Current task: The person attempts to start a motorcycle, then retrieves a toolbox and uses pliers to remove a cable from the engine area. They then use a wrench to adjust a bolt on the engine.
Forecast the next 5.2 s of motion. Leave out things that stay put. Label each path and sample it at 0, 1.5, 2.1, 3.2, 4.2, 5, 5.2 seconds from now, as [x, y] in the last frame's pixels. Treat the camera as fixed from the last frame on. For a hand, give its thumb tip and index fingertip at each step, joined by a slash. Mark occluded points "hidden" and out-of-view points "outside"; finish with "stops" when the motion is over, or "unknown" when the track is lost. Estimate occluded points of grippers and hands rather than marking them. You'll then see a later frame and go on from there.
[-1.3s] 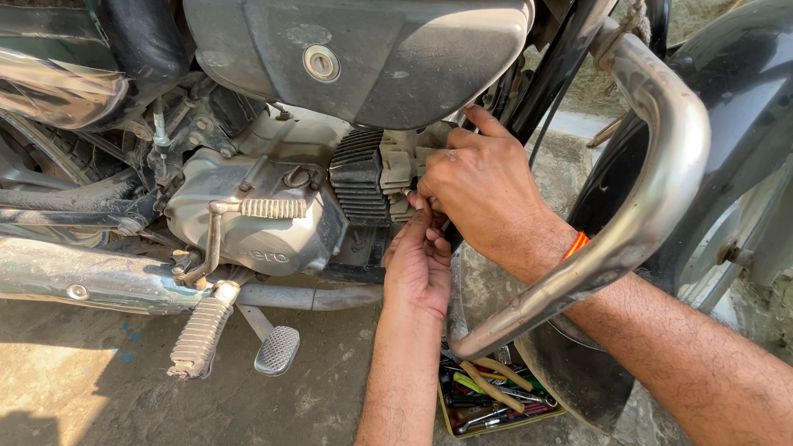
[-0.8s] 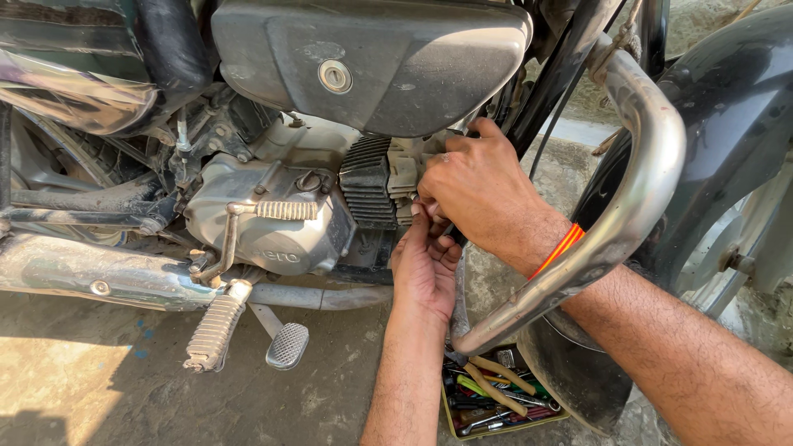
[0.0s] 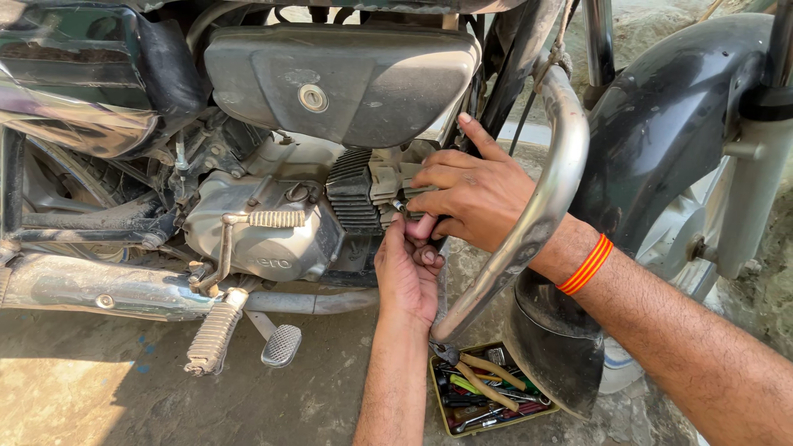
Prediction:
pink spark plug cap: [420, 227] [434, 225] [361, 269] stops
left hand: [394, 217]/[414, 226] [414, 220]/[418, 208] [395, 254]/[417, 257] [356, 233]/[353, 197] [355, 163]/[328, 106] [352, 130]/[285, 32] [317, 135]/[288, 28]
right hand: [442, 229]/[420, 209] [442, 263]/[431, 253] [433, 263]/[430, 295] [382, 231]/[368, 142] [357, 187]/[307, 137] [359, 109]/[374, 97] [365, 108]/[379, 97]

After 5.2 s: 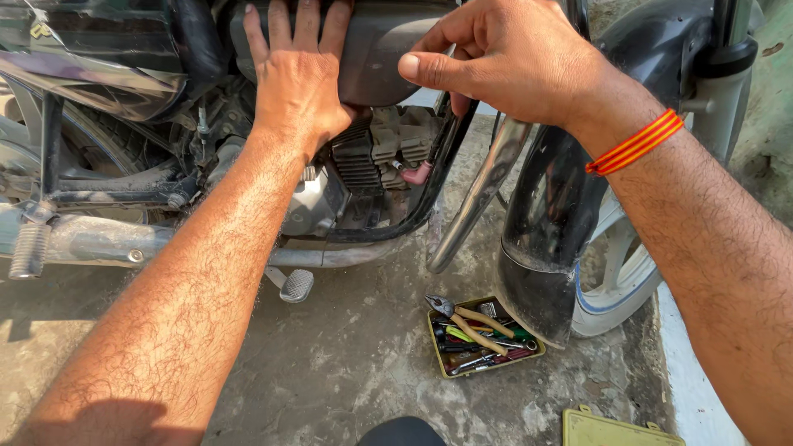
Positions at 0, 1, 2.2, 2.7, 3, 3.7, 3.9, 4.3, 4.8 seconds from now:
pink spark plug cap: [416, 175] [416, 175] [416, 175] [416, 175] [416, 173] [421, 178] [420, 179] [417, 203] [422, 197]
left hand: [356, 99]/outside [347, 61]/outside [390, 162]/[374, 98] [422, 175]/[391, 145] [429, 179]/[407, 163] [420, 188]/[421, 166] [417, 179]/[422, 172] [395, 208]/[402, 200] [398, 206]/[406, 201]
right hand: [411, 69]/[424, 60] outside/[440, 1] [424, 134]/[396, 63] [387, 56]/[376, 12] outside [440, 184]/[453, 169] [430, 188]/[439, 171] [422, 219]/[422, 209] [429, 217]/[428, 209]

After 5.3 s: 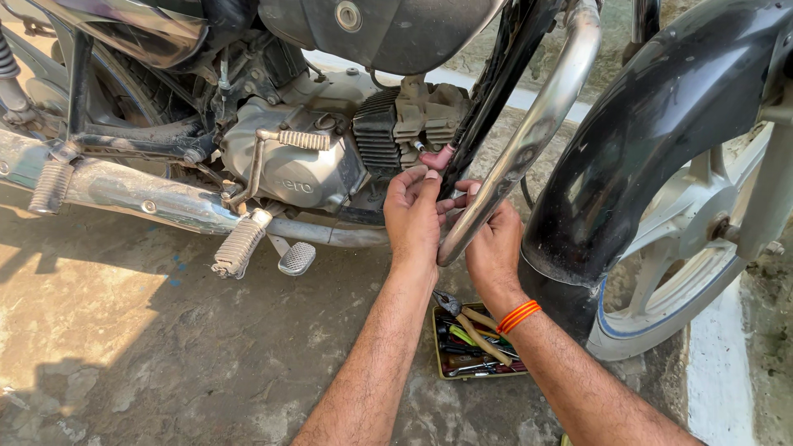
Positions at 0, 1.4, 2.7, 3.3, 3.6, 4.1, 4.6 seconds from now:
open olive-green toolbox: [480, 342] [466, 276] [434, 274] [427, 264] [421, 274] stops
pliers with tan handles: [472, 323] [472, 323] [472, 323] [442, 272] [438, 276] [450, 315] [450, 315]
steel wrench: hidden hidden hidden hidden hidden [437, 290] [419, 257]
neon yellow screwdriver: [462, 334] [462, 334] [462, 334] [462, 334] [426, 284] [423, 349] [423, 349]
left hand: [433, 173]/[430, 171] [435, 274]/[445, 262] [423, 297]/[421, 295] [417, 303]/[419, 295] [421, 301]/[416, 297] [418, 282]/[422, 285] [376, 224]/[390, 240]
right hand: [471, 189]/[456, 193] [492, 290]/[487, 269] [478, 314]/[483, 302] [474, 313]/[480, 299] [464, 310]/[469, 286] [454, 287]/[458, 285] [460, 266]/[466, 276]

